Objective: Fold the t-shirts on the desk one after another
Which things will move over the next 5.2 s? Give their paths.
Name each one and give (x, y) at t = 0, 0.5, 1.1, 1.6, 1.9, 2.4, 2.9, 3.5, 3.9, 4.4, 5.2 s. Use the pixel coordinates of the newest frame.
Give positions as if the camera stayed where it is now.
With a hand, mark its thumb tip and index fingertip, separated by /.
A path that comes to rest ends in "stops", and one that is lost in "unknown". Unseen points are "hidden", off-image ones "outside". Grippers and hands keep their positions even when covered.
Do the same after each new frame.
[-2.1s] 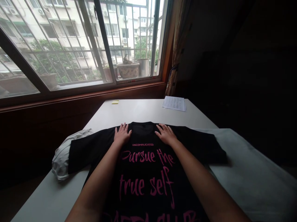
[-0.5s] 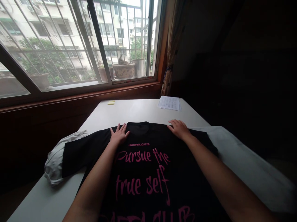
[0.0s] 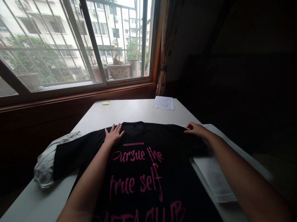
right hand: (184, 132)/(187, 129) (193, 126)/(194, 121) (169, 128)/(168, 124) (151, 132)/(153, 126) unknown

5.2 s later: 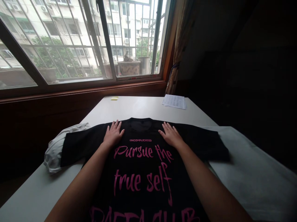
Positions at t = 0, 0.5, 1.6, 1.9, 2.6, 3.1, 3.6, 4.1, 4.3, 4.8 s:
black t-shirt with pink lettering: (142, 172) (142, 172) (142, 173) (143, 174) (146, 180) (143, 177) (140, 175) (139, 173) (139, 172) (136, 169)
left hand: (124, 130)/(121, 122) (125, 130)/(122, 123) (74, 138)/(62, 136) unknown
right hand: (159, 130)/(163, 124) (160, 130)/(162, 124) (160, 131)/(161, 125) (160, 131)/(161, 125) (160, 131)/(161, 125) (161, 131)/(161, 125) (132, 132)/(133, 130) (122, 135)/(123, 135) (124, 136)/(124, 133) (106, 125)/(107, 120)

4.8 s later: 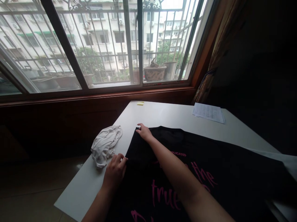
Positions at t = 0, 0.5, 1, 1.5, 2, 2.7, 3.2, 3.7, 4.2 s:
black t-shirt with pink lettering: (174, 185) (176, 183) (175, 189) (177, 193) (175, 193) (179, 197) (188, 195) (176, 192) (174, 193)
left hand: (125, 163)/(129, 161) (125, 167)/(133, 161) (131, 171)/(138, 166) (131, 171)/(138, 167) (140, 168)/(143, 165) (228, 174)/(229, 162) (225, 170)/(226, 159) (198, 139)/(197, 136) (195, 144)/(199, 139)
right hand: (137, 130)/(137, 125) (135, 129)/(134, 127) (133, 140)/(133, 131) (164, 151)/(160, 143) (291, 170)/(293, 167) (288, 179)/(292, 169) (281, 169)/(267, 153) (254, 195)/(243, 175) (267, 199)/(258, 196)

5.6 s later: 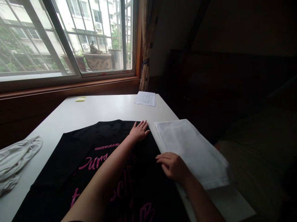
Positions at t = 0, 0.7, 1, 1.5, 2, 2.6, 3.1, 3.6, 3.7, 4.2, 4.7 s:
black t-shirt with pink lettering: (107, 184) (106, 183) (106, 183) (106, 183) (106, 183) (107, 188) (103, 183) (105, 176) (106, 175) (105, 179) (111, 182)
left hand: (149, 131)/(149, 123) (149, 130)/(149, 122) (149, 130)/(149, 122) (148, 129)/(148, 121) (97, 122)/(95, 116) (73, 135)/(71, 130) (58, 127)/(54, 125) (53, 130)/(54, 126) (56, 158)/(63, 151) outside/(44, 215) outside/(59, 221)
right hand: (164, 163)/(156, 163) (145, 181)/(140, 159) (146, 180)/(141, 160) (150, 189)/(145, 168) (168, 188)/(167, 172) (183, 216)/(181, 207) (163, 165)/(168, 170) (158, 165)/(159, 150) (171, 189)/(169, 163) (187, 169)/(191, 150) (196, 151)/(200, 139)

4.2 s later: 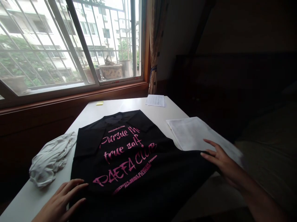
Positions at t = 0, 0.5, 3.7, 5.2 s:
black t-shirt with pink lettering: (129, 165) (135, 166) (156, 169) (149, 167)
left hand: (82, 201)/(89, 186) (96, 193)/(102, 188) (72, 170)/(71, 164) (108, 126)/(107, 122)
right hand: (201, 152)/(203, 140) (208, 137)/(211, 129) (209, 145)/(209, 140) (175, 125)/(179, 127)

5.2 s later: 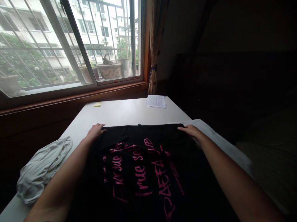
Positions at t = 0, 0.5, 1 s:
black t-shirt with pink lettering: (149, 173) (151, 166) (148, 158)
left hand: (105, 130)/(105, 125) (105, 122)/(105, 122) (104, 119)/(105, 119)
right hand: (177, 128)/(182, 131) (176, 113)/(179, 112) (170, 109)/(172, 108)

